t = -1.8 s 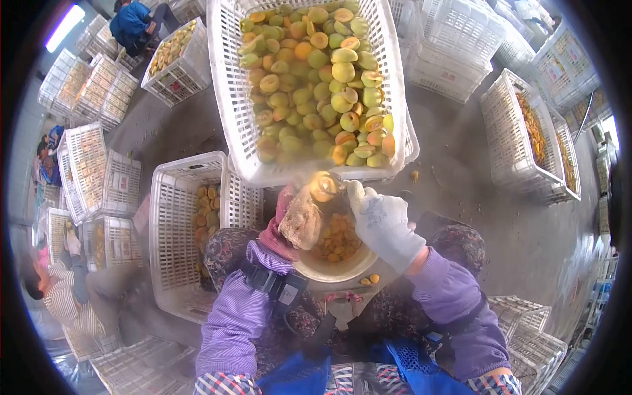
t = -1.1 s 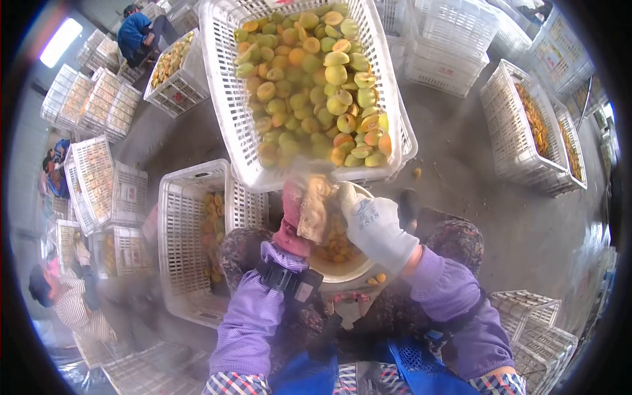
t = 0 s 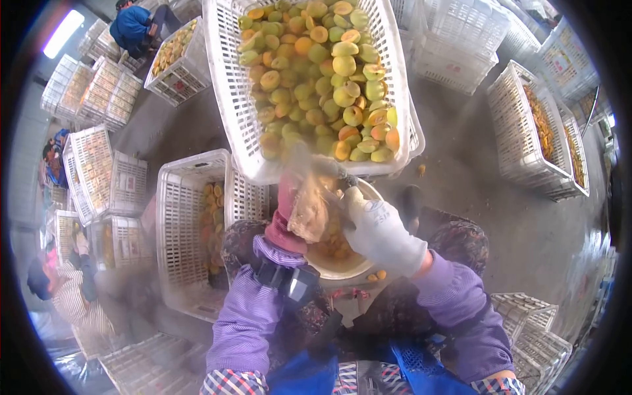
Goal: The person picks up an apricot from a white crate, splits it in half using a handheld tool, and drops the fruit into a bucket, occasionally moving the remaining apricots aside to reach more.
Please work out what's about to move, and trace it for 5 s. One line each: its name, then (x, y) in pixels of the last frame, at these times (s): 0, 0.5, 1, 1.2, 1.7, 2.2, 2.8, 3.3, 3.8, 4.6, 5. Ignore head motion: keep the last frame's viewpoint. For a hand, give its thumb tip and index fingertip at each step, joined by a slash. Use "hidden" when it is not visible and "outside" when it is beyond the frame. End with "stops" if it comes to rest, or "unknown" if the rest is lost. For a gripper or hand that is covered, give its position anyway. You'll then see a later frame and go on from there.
metal pitting tool: (341, 198) (341, 204) (342, 199) (339, 209) (341, 217) (373, 195) (391, 167) (355, 177) (348, 182) (357, 179) (354, 178)
yellow-orange apricot half: (326, 182) (326, 185) (330, 181) (330, 188) (259, 180) hidden hidden hidden hidden hidden hidden
yellow-green apricot half: hidden hidden hidden hidden hidden hidden (326, 115) (329, 163) (337, 169) (337, 163) (331, 173)
left hand: (313, 179)/(323, 179) (316, 155)/(330, 149) (324, 151)/(334, 143) (328, 153)/(346, 149) (237, 152)/(249, 137) (320, 116)/(310, 104) (329, 122)/(330, 104) (340, 177)/(346, 157) (350, 171)/(350, 155) (321, 167)/(326, 151) (338, 188)/(340, 168)
right hand: (341, 222)/(344, 200) (338, 225)/(336, 218) (340, 222)/(344, 218) (338, 231)/(343, 226) (354, 239)/(360, 221) (380, 214)/(383, 194) (392, 190)/(402, 177) (365, 193)/(368, 174) (358, 203)/(361, 185) (364, 200)/(369, 190) (368, 203)/(366, 188)

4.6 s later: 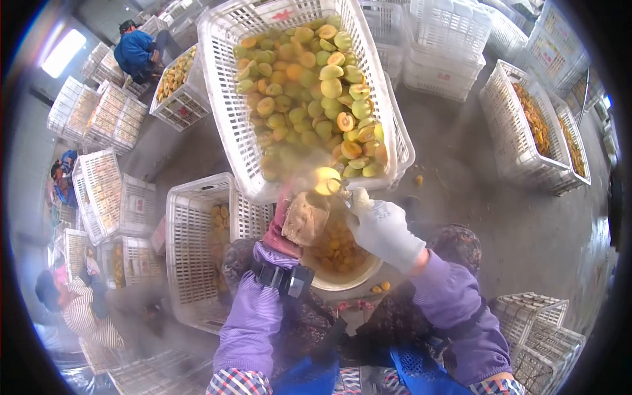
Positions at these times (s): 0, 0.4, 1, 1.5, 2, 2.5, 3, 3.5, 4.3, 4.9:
metal pitting tool: (345, 194) (343, 193) (332, 201) (340, 201) (331, 211) (333, 214) (322, 231) (347, 234) (391, 175) (369, 187)
yellow-green apricot half: (327, 181) (322, 190) (318, 191) (325, 195) (317, 198) (324, 194) (308, 222) (200, 225) hidden hidden
left hand: (312, 185)/(317, 170) (329, 203)/(330, 185) (313, 183)/(315, 177) (330, 193)/(332, 181) (315, 181)/(321, 184) (316, 171)/(329, 180) (292, 227)/(295, 214) (184, 207)/(196, 199) (321, 159)/(325, 149) (276, 211)/(268, 191)
right hand: (352, 213)/(357, 203) (357, 216)/(355, 202) (338, 219)/(337, 198) (348, 219)/(349, 200) (329, 229)/(332, 218) (336, 230)/(334, 216) (331, 242)/(326, 225) (360, 244)/(363, 235) (391, 193)/(400, 182) (371, 205)/(379, 191)

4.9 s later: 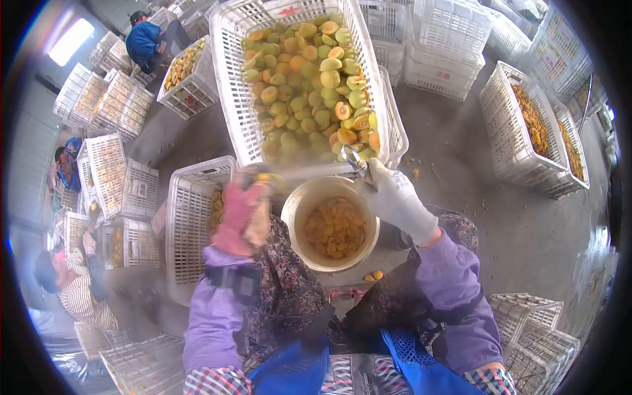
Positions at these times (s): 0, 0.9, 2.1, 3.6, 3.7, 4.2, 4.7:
metal pitting tool: (358, 165) (368, 164) (326, 172) (322, 192) (320, 191) (315, 214) (339, 197)
yellow-orange apricot half: hidden hidden (310, 168) (311, 173) (309, 174) (264, 174) hidden
left hand: (271, 182)/(266, 166) (313, 156)/(307, 142) (301, 180)/(309, 164) (301, 150)/(315, 171) (297, 149)/(313, 172) (248, 149)/(264, 161) (282, 151)/(272, 146)
right hand: (359, 181)/(368, 169) (372, 181)/(381, 172) (336, 189)/(339, 177) (325, 208)/(324, 198) (322, 210)/(321, 205) (331, 226)/(332, 217) (355, 208)/(355, 197)

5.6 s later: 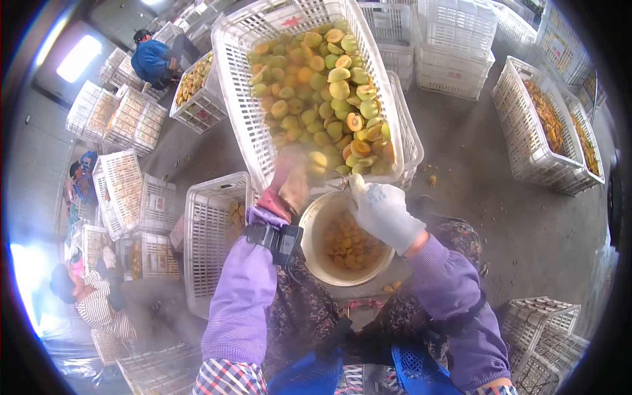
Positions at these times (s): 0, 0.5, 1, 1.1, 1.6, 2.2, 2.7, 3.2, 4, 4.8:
metal pitting tool: (344, 184) (342, 163) (347, 138) (358, 126) (335, 170) (333, 168) (334, 194) (332, 197) (340, 197) (342, 205)
yellow-green apricot half: (316, 163) (329, 168) (320, 168) (318, 168) (321, 171) (318, 172) (318, 185) (321, 186) (329, 186) (333, 188)
orange apricot half: hidden hidden (338, 159) (344, 143) (359, 148) stops
left hand: (304, 156)/(313, 149) (326, 174)/(333, 161) (322, 184)/(335, 167) (312, 177)/(320, 155) (323, 185)/(320, 164) (327, 181)/(327, 164) (322, 180)/(325, 175) (329, 184)/(323, 176) (315, 156)/(333, 161) (318, 159)/(338, 171)
right hand: (354, 196)/(360, 189) (347, 179)/(355, 169) (339, 155)/(342, 161) (345, 138)/(343, 147) (338, 192)/(347, 175) (348, 199)/(344, 169) (341, 216)/(340, 191) (334, 214)/(339, 201) (346, 222)/(344, 210) (339, 220)/(344, 215)

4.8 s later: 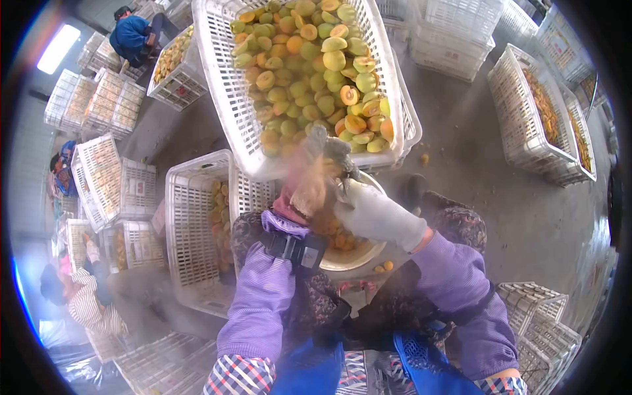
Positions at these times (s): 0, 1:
metal pitting tool: (340, 188) (366, 162)
left hand: (313, 136)/(335, 149) (259, 142)/(253, 131)
right hand: (337, 204)/(342, 199) (370, 185)/(378, 174)

